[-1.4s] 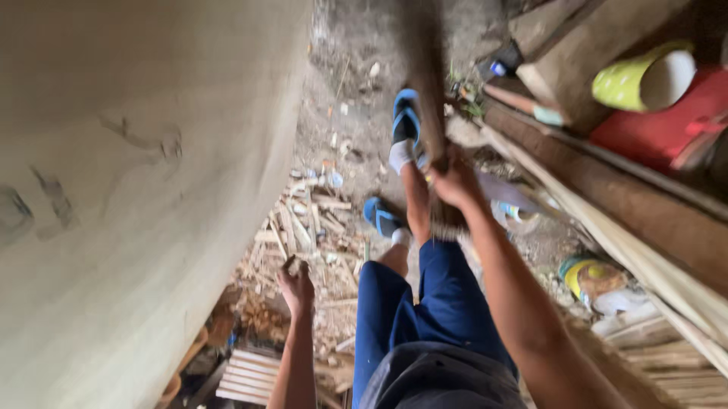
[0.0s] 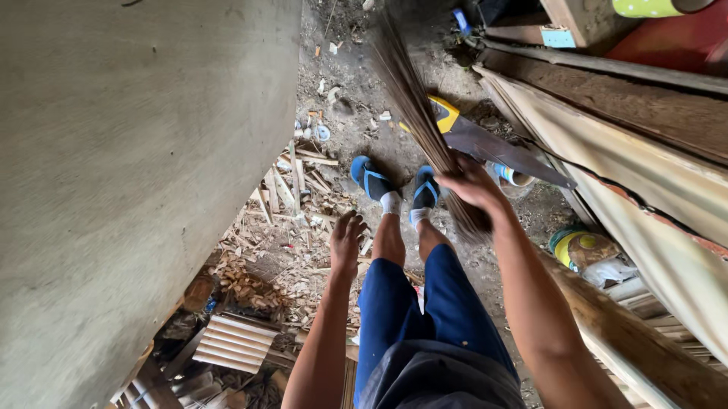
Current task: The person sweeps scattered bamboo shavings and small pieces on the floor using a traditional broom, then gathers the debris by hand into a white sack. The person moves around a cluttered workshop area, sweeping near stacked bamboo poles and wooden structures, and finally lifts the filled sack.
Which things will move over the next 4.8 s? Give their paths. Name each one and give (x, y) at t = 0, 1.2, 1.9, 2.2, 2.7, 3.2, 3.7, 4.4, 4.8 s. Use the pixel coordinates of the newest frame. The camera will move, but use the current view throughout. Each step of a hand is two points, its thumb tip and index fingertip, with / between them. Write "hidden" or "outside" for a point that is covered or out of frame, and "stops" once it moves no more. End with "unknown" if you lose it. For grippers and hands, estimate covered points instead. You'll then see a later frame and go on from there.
stick broom: (427, 131) (466, 117) (469, 116) (397, 110) (396, 146) (381, 161) (385, 246) (399, 207) (395, 48)
door with bamboo slat facing: (136, 159) (136, 159) (136, 159) (136, 159) (136, 159) (114, 182) (151, 242) (568, 83) (468, 58)
left hand: (354, 222)/(353, 213) (324, 237)/(323, 232) (325, 243)/(323, 237) (322, 243)/(321, 238) (302, 240)/(289, 229) (204, 264)/(157, 268) (316, 257)/(273, 253) (397, 269)/(389, 252) (356, 276)/(353, 269)
right hand: (437, 174)/(442, 156) (454, 166)/(467, 144) (457, 160)/(473, 134) (420, 159)/(433, 127) (423, 191)/(435, 164) (409, 204)/(421, 171) (415, 282)/(411, 254) (425, 254)/(434, 219) (402, 95)/(411, 64)

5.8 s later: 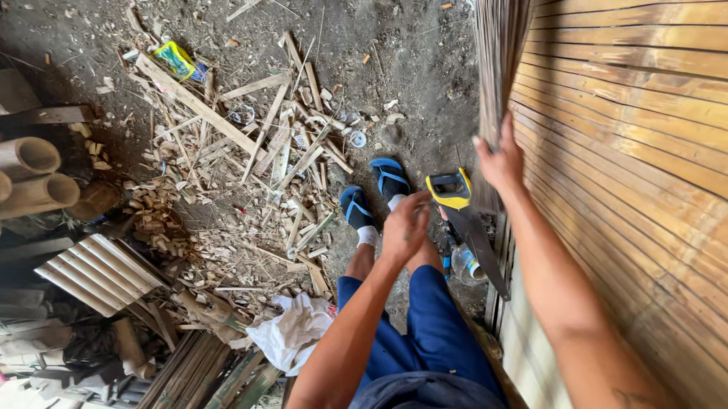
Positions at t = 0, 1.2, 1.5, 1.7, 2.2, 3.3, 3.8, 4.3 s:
stick broom: (496, 80) (326, 181) (301, 226) (263, 240) (249, 325) (218, 131) (219, 28) outside
door with bamboo slat facing: (631, 159) (617, 75) stops
white woven sack: (290, 332) (290, 332) (290, 332) (290, 332) (286, 343) (252, 343) (262, 239) (262, 228)
left hand: (426, 211)/(428, 196) (357, 332)/(355, 324) (327, 332)/(317, 327) (296, 342)/(292, 349) (289, 331)/(284, 349) (251, 335)/(253, 329) (274, 259)/(277, 261) (271, 241)/(277, 245)
right hand: (472, 146)/(504, 120) (348, 217)/(354, 193) (327, 272)/(335, 239) (307, 291)/(309, 256) (278, 347)/(276, 321) (258, 176)/(253, 135) (269, 45)/(260, 14) outside

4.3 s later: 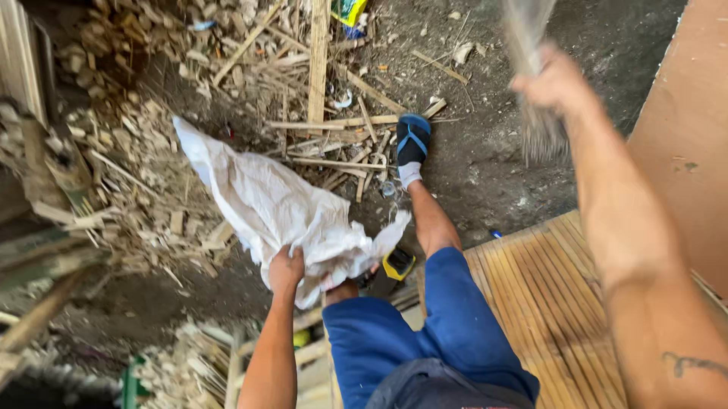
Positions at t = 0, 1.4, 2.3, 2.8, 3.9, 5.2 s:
stick broom: (528, 40) outside (302, 32) (348, 104) (463, 70) (490, 211)
white woven sack: (284, 216) (292, 196) (272, 177) (273, 206) (263, 218) (232, 249)
left hand: (298, 247)/(290, 244) (315, 239)/(307, 233) (291, 233)/(282, 226) (278, 277)/(270, 269) (296, 294)/(287, 286) (237, 343)/(228, 336)
right hand: (521, 81)/(535, 52) (477, 35)/outside (361, 69)/(349, 15) (373, 162)/(379, 124) (471, 120)/(481, 72) (460, 262)/(479, 240)

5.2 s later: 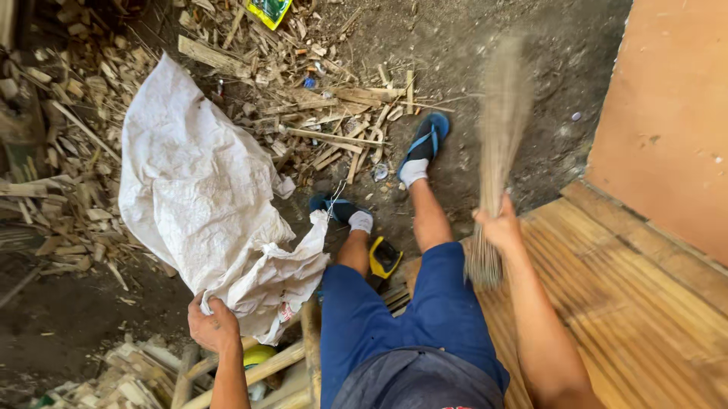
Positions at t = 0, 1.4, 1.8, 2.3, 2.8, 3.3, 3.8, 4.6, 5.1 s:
stick broom: (498, 153) (468, 161) stops
white woven sack: (210, 210) (373, 21) (387, 112) outside outside outside outside outside outside
left hand: (211, 299)/(200, 293) (374, 134)/(394, 150) (343, 118)/(363, 106) (313, 88)/(288, 77) (337, 89)/(320, 17) outside outside (411, 83)/(419, 54) (407, 39)/(395, 5)
right hand: (468, 209)/(486, 189) (587, 194)/(559, 165) (451, 109)/(418, 123) outside outside outside outside outside outside

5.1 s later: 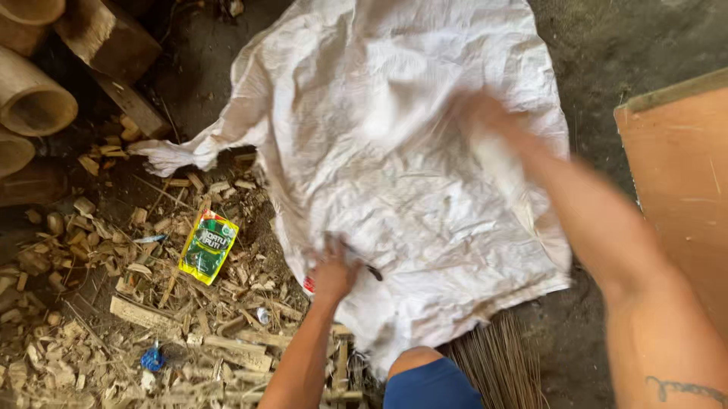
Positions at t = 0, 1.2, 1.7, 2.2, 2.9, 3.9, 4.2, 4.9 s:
white woven sack: (409, 170) (430, 219) stops
bunch of thin bamboo strips: hidden (257, 378) (207, 382) outside (421, 280) (385, 328) stops
long wide bamboo slat: (154, 319) (154, 319) (154, 319) outside (327, 264) (322, 272) (401, 242) hidden
left hand: (364, 266)/(343, 234) outside (204, 393)/(210, 406) outside/(153, 398) (395, 252)/(356, 217) (319, 379)/(295, 350) (321, 395)/(323, 360) outside/(137, 402)
right hand: (461, 108)/(467, 94) (225, 329)/(240, 284) (214, 381)/(229, 326) outside/(137, 378) (455, 210)/(474, 205) (324, 281)/(359, 256) (415, 232)/(439, 203) (255, 365)/(231, 349)

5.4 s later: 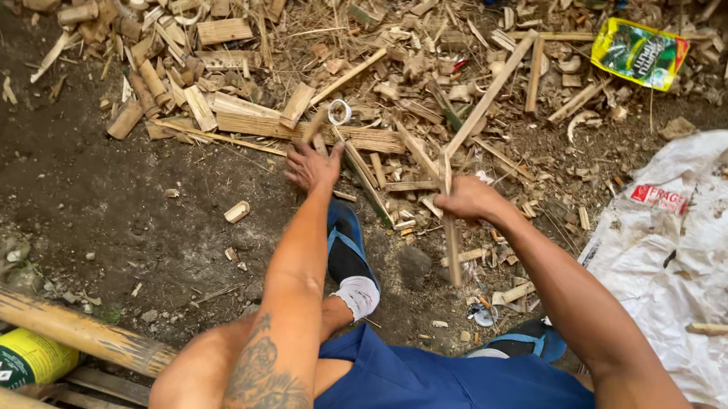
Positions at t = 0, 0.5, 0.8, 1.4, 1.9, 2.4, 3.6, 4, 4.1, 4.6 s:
yellow and green pouch: (639, 53) (639, 53) (639, 53) (639, 53) (639, 53) (639, 53) outside outside stops
bundle of bamboo slats and sticks: (301, 127) (316, 130) (331, 115) (408, 76) (507, 121) outside outside outside outside hidden
short bamboo chunk: hidden hidden hidden hidden (388, 165) (388, 165) (513, 144) (650, 189) stops
left hand: (340, 145)/(292, 142) (316, 128)/(304, 139) (331, 107)/(298, 104) (412, 102)/(366, 79) (503, 130)/(475, 99) outside (533, 174)/(517, 147) (649, 197)/(653, 159) (576, 193)/(585, 156) (445, 211)/(463, 199)
right hand: (440, 199)/(452, 206) (505, 111)/(505, 121) (489, 102)/(505, 93) (421, 85)/(443, 73) (520, 127)/(525, 119) outside (681, 195)/(687, 199) (604, 270)/(599, 251) (518, 291)/(523, 260) (535, 265)/(538, 238)

